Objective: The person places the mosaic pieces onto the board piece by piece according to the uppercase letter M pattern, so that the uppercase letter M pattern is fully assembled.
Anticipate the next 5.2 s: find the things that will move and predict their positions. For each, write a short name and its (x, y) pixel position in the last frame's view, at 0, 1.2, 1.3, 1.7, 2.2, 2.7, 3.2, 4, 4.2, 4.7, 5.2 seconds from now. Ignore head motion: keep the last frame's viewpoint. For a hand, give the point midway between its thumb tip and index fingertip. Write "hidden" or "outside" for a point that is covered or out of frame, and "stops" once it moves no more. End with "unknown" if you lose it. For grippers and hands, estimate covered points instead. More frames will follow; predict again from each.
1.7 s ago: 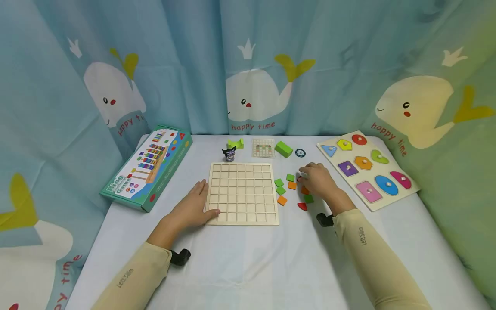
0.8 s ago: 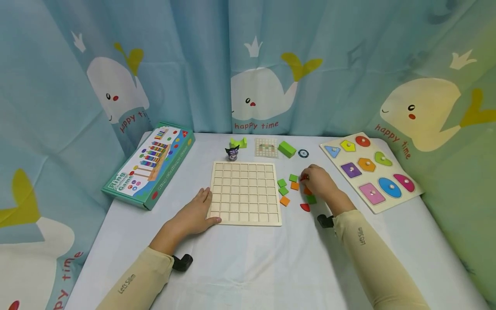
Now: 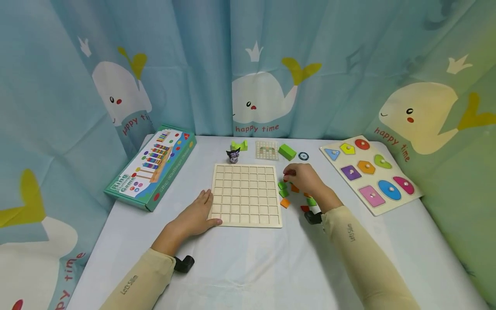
red quarter-circle mosaic piece: (290, 173) (243, 180) (240, 180) (230, 182) stops
right hand: (294, 176) (253, 179) (250, 179) (241, 179) (237, 182) (237, 183) (243, 179) (283, 177) (293, 177) (313, 183) (322, 188)

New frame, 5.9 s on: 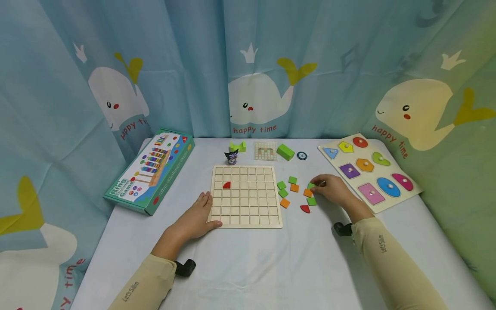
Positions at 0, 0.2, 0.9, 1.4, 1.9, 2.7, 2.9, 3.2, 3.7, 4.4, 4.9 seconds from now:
green square mosaic piece: (312, 185) (310, 186) (294, 180) (277, 179) (261, 178) (242, 181) (238, 182) (235, 184) stops
right hand: (320, 187) (320, 186) (304, 178) (288, 175) (271, 176) (252, 178) (248, 179) (245, 181) (245, 182) (248, 182) (260, 181)

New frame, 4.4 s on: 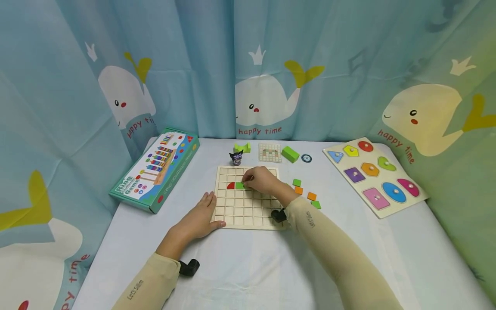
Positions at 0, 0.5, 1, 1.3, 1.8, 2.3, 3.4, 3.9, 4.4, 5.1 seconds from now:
orange square mosaic piece: (312, 196) (312, 196) (312, 196) (312, 196) (312, 196) (312, 196) (312, 196) (306, 194) (296, 186) (274, 182)
right hand: (252, 183) (264, 182) (283, 184) (293, 184) (307, 188) (320, 192) (321, 196) (317, 191) (304, 184) (283, 181)

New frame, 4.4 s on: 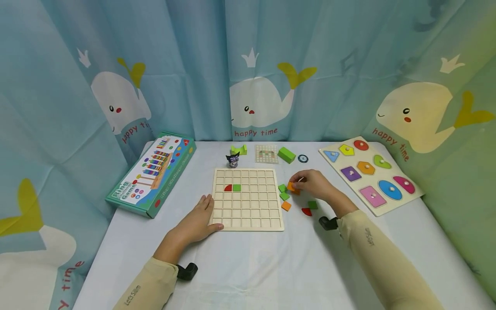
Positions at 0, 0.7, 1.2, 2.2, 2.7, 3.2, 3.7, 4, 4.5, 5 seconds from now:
orange square mosaic piece: (292, 186) (271, 183) (259, 185) (246, 187) stops
right hand: (301, 184) (280, 181) (268, 182) (254, 185) (254, 186) (255, 184) (264, 182) (271, 183) (284, 185) (296, 188)

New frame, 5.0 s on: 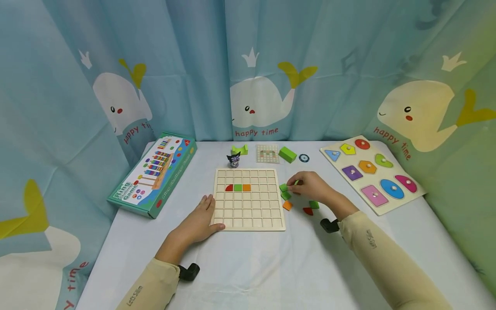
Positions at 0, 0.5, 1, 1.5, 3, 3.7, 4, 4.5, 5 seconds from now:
green square mosaic piece: (314, 205) (314, 205) (314, 205) (313, 204) (307, 198) (295, 192) (287, 189) (274, 187) (262, 186)
right hand: (298, 188) (308, 193) (316, 197) (322, 203) (318, 196) (305, 189) (298, 187) (284, 184) (272, 183)

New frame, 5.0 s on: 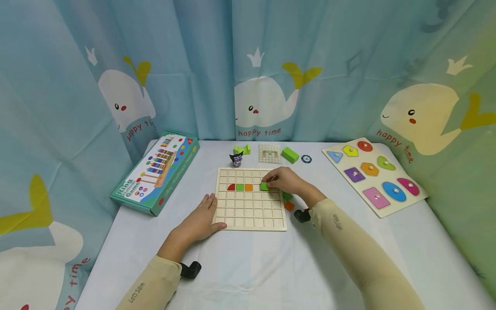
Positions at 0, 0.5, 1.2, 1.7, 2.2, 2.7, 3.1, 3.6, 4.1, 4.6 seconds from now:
right hand: (274, 184) (268, 183) (266, 185) (267, 186) (273, 184) (281, 188) (291, 192) (302, 198) (311, 205) (313, 210)

